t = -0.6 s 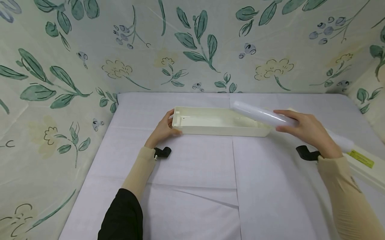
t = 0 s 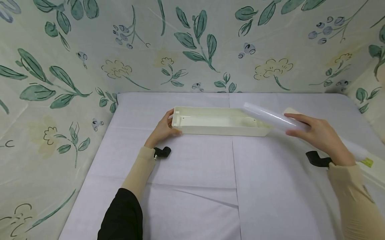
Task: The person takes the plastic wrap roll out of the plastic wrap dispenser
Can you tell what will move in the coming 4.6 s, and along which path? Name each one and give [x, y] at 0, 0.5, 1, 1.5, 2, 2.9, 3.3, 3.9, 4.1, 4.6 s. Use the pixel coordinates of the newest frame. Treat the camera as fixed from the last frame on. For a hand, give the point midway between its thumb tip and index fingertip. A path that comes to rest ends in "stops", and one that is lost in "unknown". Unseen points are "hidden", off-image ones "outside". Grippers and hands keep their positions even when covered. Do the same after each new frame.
plastic wrap roll: [303, 130] [313, 135] [325, 141] [331, 144] [334, 148] [331, 155] [327, 158] [322, 160] stops
right hand: [291, 124] [300, 127] [312, 131] [320, 134] [325, 138] [327, 147] [324, 149] [321, 153] stops

